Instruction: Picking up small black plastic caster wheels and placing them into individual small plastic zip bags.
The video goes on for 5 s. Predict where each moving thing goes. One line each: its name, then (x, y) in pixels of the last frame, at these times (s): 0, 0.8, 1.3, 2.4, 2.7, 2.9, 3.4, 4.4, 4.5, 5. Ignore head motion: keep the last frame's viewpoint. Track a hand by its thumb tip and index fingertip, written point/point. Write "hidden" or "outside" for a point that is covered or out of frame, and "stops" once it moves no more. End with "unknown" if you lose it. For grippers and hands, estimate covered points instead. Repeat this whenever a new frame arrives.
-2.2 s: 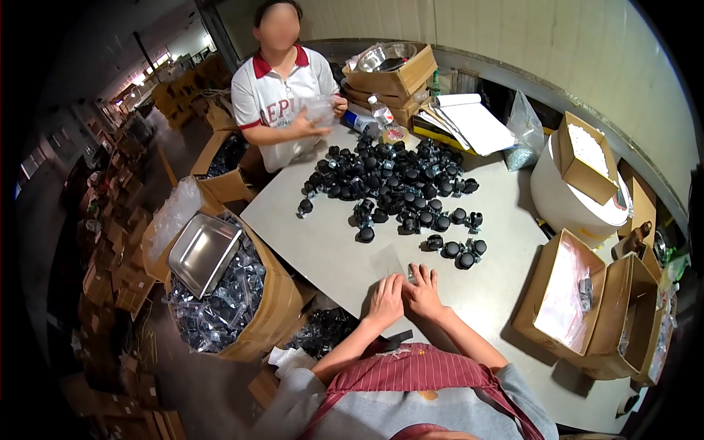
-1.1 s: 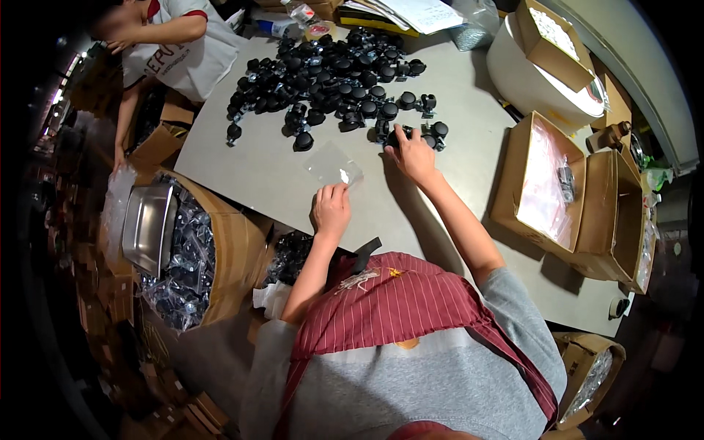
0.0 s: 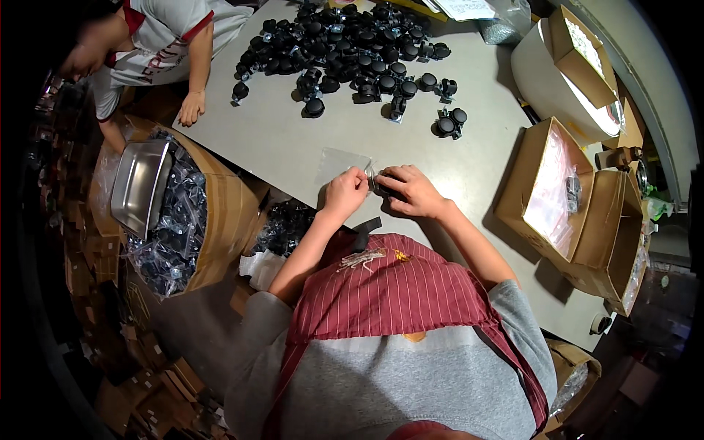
small clear zip bag: (345, 169) (343, 167) (359, 152) (347, 150) (355, 145) (360, 147) (353, 151) (355, 159) (360, 159) (376, 155)
black caster wheel: (382, 185) (384, 183) (381, 179) (381, 176) (386, 176) (390, 173) (386, 170) (381, 190) (382, 191) (397, 182)
right hand: (394, 201)/(380, 175) (381, 200)/(378, 162) (382, 191)/(383, 160) (372, 186)/(380, 160) (378, 186)/(383, 157) (376, 183)/(387, 151) (378, 183)/(384, 158) (387, 197)/(377, 180) (383, 202)/(379, 181) (385, 185)/(399, 167)

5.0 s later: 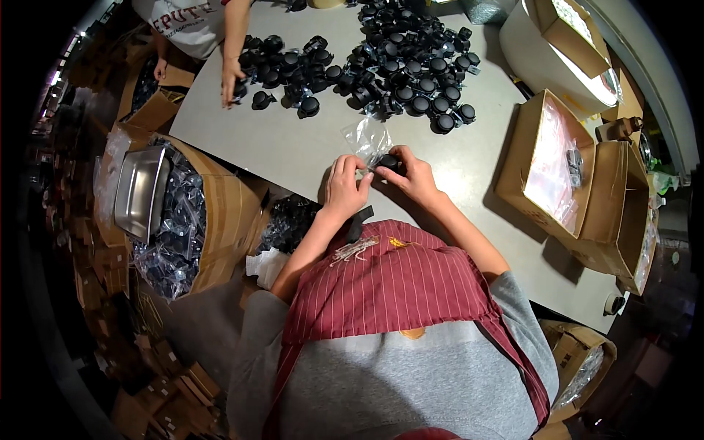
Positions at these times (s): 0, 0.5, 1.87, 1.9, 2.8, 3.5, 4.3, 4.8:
small clear zip bag: (367, 142) (373, 140) (360, 149) stops
black caster wheel: (387, 164) (381, 166) (363, 149) (362, 148) (360, 154) (357, 145) (358, 150) (356, 143)
left hand: (366, 175)/(361, 168) (367, 167)/(365, 161) (379, 185)/(380, 182) (378, 185)/(379, 182) (368, 164)/(355, 143) (356, 169)/(344, 161) (369, 180)/(367, 177) (360, 177)/(354, 175)
right hand: (379, 171)/(392, 152) (383, 177)/(387, 154) (374, 164)/(379, 155) (373, 164)/(377, 155) (381, 165)/(381, 151) (365, 162)/(372, 143) (371, 162)/(370, 151) (378, 162)/(375, 148)

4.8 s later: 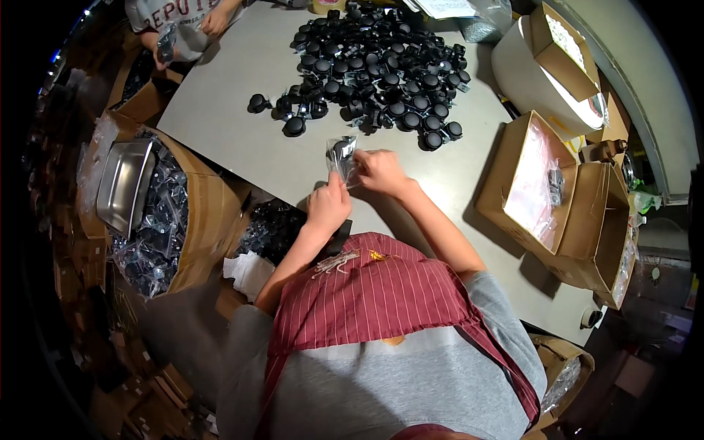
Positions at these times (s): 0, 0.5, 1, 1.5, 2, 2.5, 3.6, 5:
small clear zip bag: (343, 161) (355, 159) (350, 159) (350, 160) (350, 165) (348, 165) (350, 167) (379, 202)
black caster wheel: (342, 152) (350, 150) (347, 152) (349, 155) (349, 159) (347, 160) (344, 162) (378, 214)
black caster wheel: (432, 141) (430, 139) (428, 169) (381, 189) (374, 187) (375, 185) (363, 175) (383, 201)
left hand: (344, 186)/(337, 184) (366, 184)/(348, 180) (353, 187)/(349, 182) (360, 190)/(355, 187) (362, 196)/(358, 191) (363, 195)/(358, 191) (364, 196)/(363, 192) (371, 181)/(370, 181)
right hand: (362, 172)/(360, 158) (417, 149)/(424, 130) (418, 176)/(433, 152) (378, 205)/(378, 178) (379, 199)/(384, 177) (376, 198)/(376, 167) (377, 187)/(383, 178) (389, 190)/(393, 181)

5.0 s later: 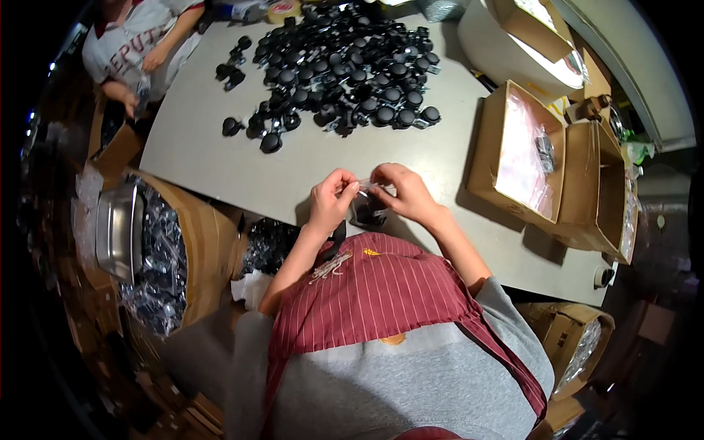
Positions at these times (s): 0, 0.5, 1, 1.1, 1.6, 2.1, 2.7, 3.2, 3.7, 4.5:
small clear zip bag: (367, 202) (361, 209) (359, 209) (359, 210) (363, 211) (362, 198) (608, 169) (598, 184) hidden hidden
black caster wheel: (368, 214) hidden hidden hidden hidden (362, 198) (615, 165) (599, 178) hidden hidden
black caster wheel: (371, 201) (361, 215) (359, 212) (360, 213) (364, 215) (373, 203) (604, 169) (597, 194) hidden hidden
small clear zip bag: hidden hidden hidden hidden hidden hidden hidden (542, 165) (384, 192) (380, 184)
left hand: (356, 184)/(355, 184) (358, 190)/(357, 190) (354, 188)/(352, 188) (355, 190)/(354, 190) (360, 194)/(357, 194) (342, 180)/(341, 180) (328, 179)/(330, 177) (339, 188)/(341, 185) (384, 174)/(395, 161) (354, 178)/(349, 157)
right hand: (374, 190)/(377, 179) (370, 199)/(373, 193) (366, 200)/(367, 189) (365, 203)/(366, 191) (370, 202)/(372, 195) (386, 206)/(392, 201) (594, 181)/(594, 178) (532, 186)/(531, 185) (401, 189)/(403, 164) (383, 193)/(394, 201)

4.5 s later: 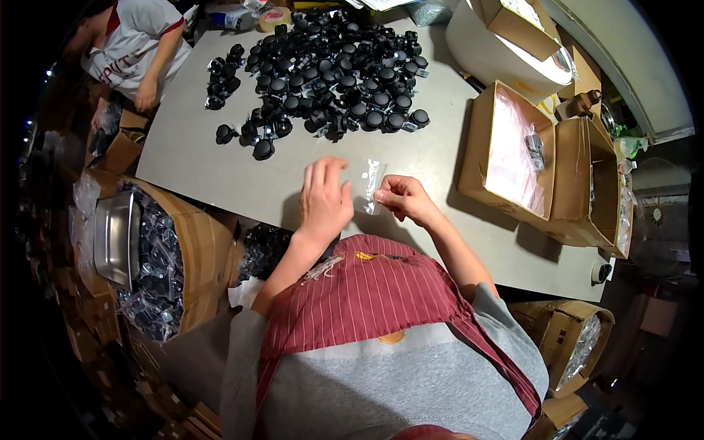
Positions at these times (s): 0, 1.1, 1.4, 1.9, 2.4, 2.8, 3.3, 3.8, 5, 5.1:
small clear zip bag: (371, 187) (339, 180) (318, 155) (315, 168) (327, 174) (326, 179) (326, 182) (320, 190) (312, 184) (311, 183)
black caster wheel: (419, 118) (419, 118) (419, 118) (404, 163) (379, 175) (361, 194) (359, 191) (338, 186) (313, 184) (307, 180)
left hand: (345, 181)/(340, 161) (353, 195)/(347, 189) (319, 180)/(316, 173) (326, 186)/(331, 170) (345, 199)/(350, 184) (345, 196)/(349, 184) (350, 198)/(353, 178) (346, 201)/(348, 173) (334, 209)/(335, 197) (335, 208)/(336, 197)
right hand: (374, 196)/(385, 203) (377, 181)/(368, 167) (393, 144)/(401, 118) (423, 162)/(421, 152) (384, 191)/(381, 162) (375, 206)/(367, 190) (360, 200)/(361, 182) (356, 193)/(356, 171) (334, 192)/(346, 188) (333, 191)/(344, 188)

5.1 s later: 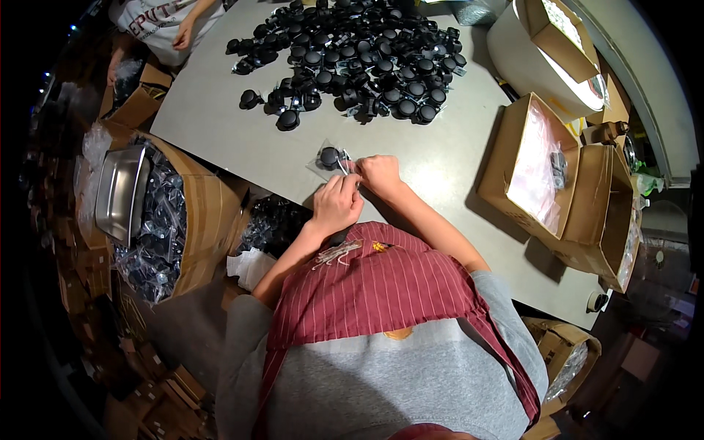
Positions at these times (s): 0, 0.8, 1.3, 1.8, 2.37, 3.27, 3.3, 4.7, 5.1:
small clear zip bag: (332, 162) (337, 156) (338, 155) (336, 155) (335, 155) (331, 160) (331, 160) (334, 161) (363, 186)
black caster wheel: (330, 157) (332, 150) (332, 150) (331, 150) (331, 150) (325, 155) (325, 155) (326, 155) (362, 198)
black caster wheel: (426, 113) (391, 173) (365, 181) (369, 175) (362, 172) (343, 167) (343, 167) (342, 168) (363, 187)
left hand: (353, 190)/(357, 179) (342, 184)/(336, 185) (352, 186)/(347, 183) (349, 187)/(345, 180) (346, 182)/(340, 178) (352, 187)/(348, 186) (352, 188)/(349, 187) (357, 190)/(356, 189) (340, 170)/(337, 174)
right hand: (353, 173)/(364, 172) (394, 182)/(396, 161) (365, 191)/(370, 170) (361, 185)/(371, 166) (373, 186)/(360, 162) (361, 184)/(353, 156) (361, 185)/(353, 157) (355, 179)/(363, 173) (377, 177)/(370, 167)

